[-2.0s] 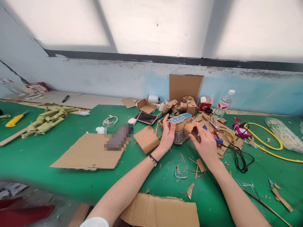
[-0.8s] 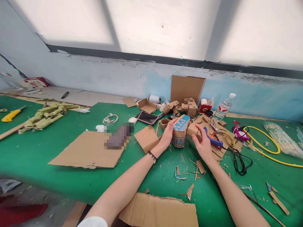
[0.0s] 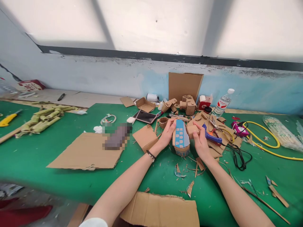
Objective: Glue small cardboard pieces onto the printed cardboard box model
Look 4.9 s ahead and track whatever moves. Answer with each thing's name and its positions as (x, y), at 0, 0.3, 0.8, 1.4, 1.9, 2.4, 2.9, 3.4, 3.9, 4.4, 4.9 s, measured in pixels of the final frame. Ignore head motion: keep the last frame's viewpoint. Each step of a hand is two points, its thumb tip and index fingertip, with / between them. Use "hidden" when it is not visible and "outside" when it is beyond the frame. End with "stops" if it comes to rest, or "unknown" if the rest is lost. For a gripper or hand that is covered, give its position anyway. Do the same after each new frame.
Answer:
printed cardboard box model: (181, 137) (181, 139) (180, 139) (179, 139) (178, 139) (182, 141) (185, 144) (188, 152) (189, 147) (188, 142) (188, 142)
small curved brown cardboard piece: (192, 130) (190, 131) (189, 131) (189, 132) (188, 131) (187, 129) (190, 132) (187, 136) (184, 131) (181, 128) (181, 129)
right hand: (194, 131)/(195, 123) (191, 133)/(193, 124) (190, 133)/(192, 124) (189, 133)/(191, 124) (188, 133)/(190, 123) (187, 133)/(188, 123) (191, 131)/(189, 125) (193, 130)/(186, 132) (203, 129)/(190, 127) (196, 148)/(193, 119) (193, 144)/(193, 120)

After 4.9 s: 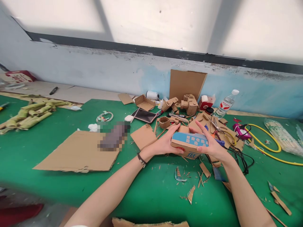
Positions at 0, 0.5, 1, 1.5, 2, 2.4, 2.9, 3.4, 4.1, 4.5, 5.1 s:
small curved brown cardboard piece: (183, 130) (183, 131) (183, 130) (182, 131) (183, 131) (183, 131) (182, 132) (182, 131) (177, 127) (177, 128) (180, 129)
blue hot glue gun: (216, 140) (216, 140) (216, 140) (216, 140) (216, 140) (216, 140) (216, 140) (216, 140) (209, 137) (211, 132) (222, 124)
left hand: (184, 155)/(182, 122) (185, 154)/(181, 124) (185, 155)/(181, 125) (185, 157)/(185, 131) (185, 158)/(184, 129) (185, 157)/(185, 129) (185, 157)/(184, 128) (185, 158)/(184, 132) (182, 150)/(182, 130) (178, 144)/(183, 133) (181, 147)/(185, 136)
right hand: (196, 148)/(195, 121) (196, 148)/(194, 122) (198, 149)/(194, 122) (197, 148)/(193, 123) (197, 148)/(193, 123) (198, 148)/(193, 123) (197, 149)/(193, 123) (198, 149)/(192, 124) (211, 140)/(209, 131) (213, 135)/(213, 131) (217, 128)/(212, 131)

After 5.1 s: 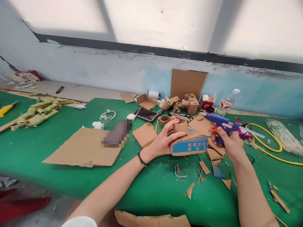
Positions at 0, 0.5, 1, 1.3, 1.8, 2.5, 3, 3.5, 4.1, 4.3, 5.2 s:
printed cardboard box model: (189, 143) (197, 156) (197, 156) (196, 154) (194, 150) (195, 154) (194, 151) (194, 159) (185, 158) stops
small curved brown cardboard piece: (180, 127) (185, 141) (184, 141) (183, 138) (180, 132) (184, 135) (185, 134) (192, 141) (203, 130) (196, 140) (184, 145)
blue hot glue gun: (222, 122) (216, 138) (214, 137) (216, 137) (220, 135) (217, 129) (210, 136) hidden hidden hidden (210, 139)
left hand: (181, 145)/(185, 134) (183, 153)/(187, 156) (182, 151)/(187, 155) (180, 148)/(187, 151) (179, 147)/(182, 142) (183, 155)/(184, 142) (184, 155)/(189, 138) (187, 160)/(191, 140) (175, 141)/(185, 126) (187, 163)/(184, 122) (184, 157)/(188, 135)
right hand: (217, 126)/(211, 130) (217, 137)/(217, 148) (213, 137)/(217, 150) (215, 138)/(218, 150) (221, 133)/(215, 142) (211, 131)/(207, 133) (212, 139)/(210, 132) (197, 139)/(195, 137) (213, 128)/(209, 129) (205, 137)/(200, 137) (185, 156)/(187, 134)

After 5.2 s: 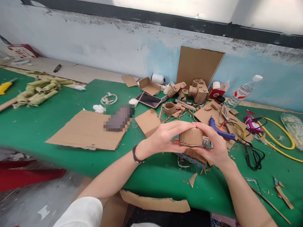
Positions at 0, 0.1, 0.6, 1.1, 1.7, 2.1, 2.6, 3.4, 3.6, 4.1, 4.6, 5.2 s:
small curved brown cardboard piece: (191, 137) (191, 137) (192, 128) (192, 131) (192, 130) (190, 133) (195, 133) (198, 131) (200, 128) (197, 129) stops
left hand: (191, 148)/(198, 126) (191, 148)/(198, 126) (191, 141)/(185, 136) (191, 144)/(184, 140) (190, 142)/(184, 136) (190, 144)/(194, 122) (193, 146)/(191, 131) (187, 133)/(189, 135) (189, 131)/(190, 131) (187, 131)/(186, 131) (189, 132)/(188, 128) (188, 131)/(182, 132)
right hand: (191, 148)/(197, 124) (190, 148)/(197, 124) (195, 138)/(197, 134) (195, 141)/(194, 140) (194, 140)/(202, 132) (190, 141)/(195, 124) (194, 141)/(200, 125) (194, 138)/(206, 123) (196, 136)/(207, 121) (194, 136)/(202, 122) stops

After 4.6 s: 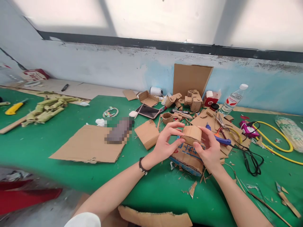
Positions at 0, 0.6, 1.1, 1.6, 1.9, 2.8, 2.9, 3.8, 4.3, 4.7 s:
small curved brown cardboard piece: (192, 134) (192, 136) (189, 138) (179, 138) (178, 141) (179, 138) (180, 136) (183, 134) (176, 127) (176, 128)
left hand: (184, 140)/(183, 136) (183, 139)/(178, 140) (188, 148)/(188, 128) (184, 147)/(184, 130) (182, 148)/(187, 133) (185, 149)/(185, 131) (187, 147)/(184, 128) (186, 139)/(184, 126) (176, 126)/(176, 119) (180, 131)/(174, 120)
right hand: (192, 141)/(197, 128) (191, 143)/(196, 129) (193, 141)/(191, 128) (187, 144)/(185, 143) (190, 143)/(190, 149) (188, 147)/(188, 145) (189, 144)/(189, 144) (190, 137)/(190, 134) (197, 132)/(196, 136) (194, 135)/(194, 130)

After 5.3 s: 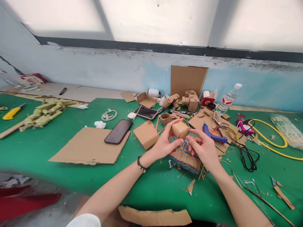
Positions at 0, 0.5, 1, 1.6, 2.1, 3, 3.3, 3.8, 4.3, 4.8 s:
small curved brown cardboard piece: (180, 130) (182, 132) (176, 127) (181, 136) (177, 144) (175, 148) (176, 140) (176, 143) (177, 138) (176, 146)
left hand: (184, 141)/(181, 121) (183, 141)/(181, 123) (181, 134)/(172, 114) (184, 146)/(184, 126) (182, 151)/(182, 135) (179, 153)/(179, 140) (177, 138)/(181, 131) (181, 153)/(182, 138) (183, 148)/(181, 132) (181, 166)/(182, 141)
right hand: (185, 136)/(185, 133) (185, 137)/(189, 137) (189, 134)/(192, 131) (192, 136)/(189, 134) (187, 143)/(188, 147) (184, 149)/(186, 157) (186, 142)/(189, 151) (187, 144)/(192, 153) (188, 140)/(187, 145) (186, 149)/(187, 155)

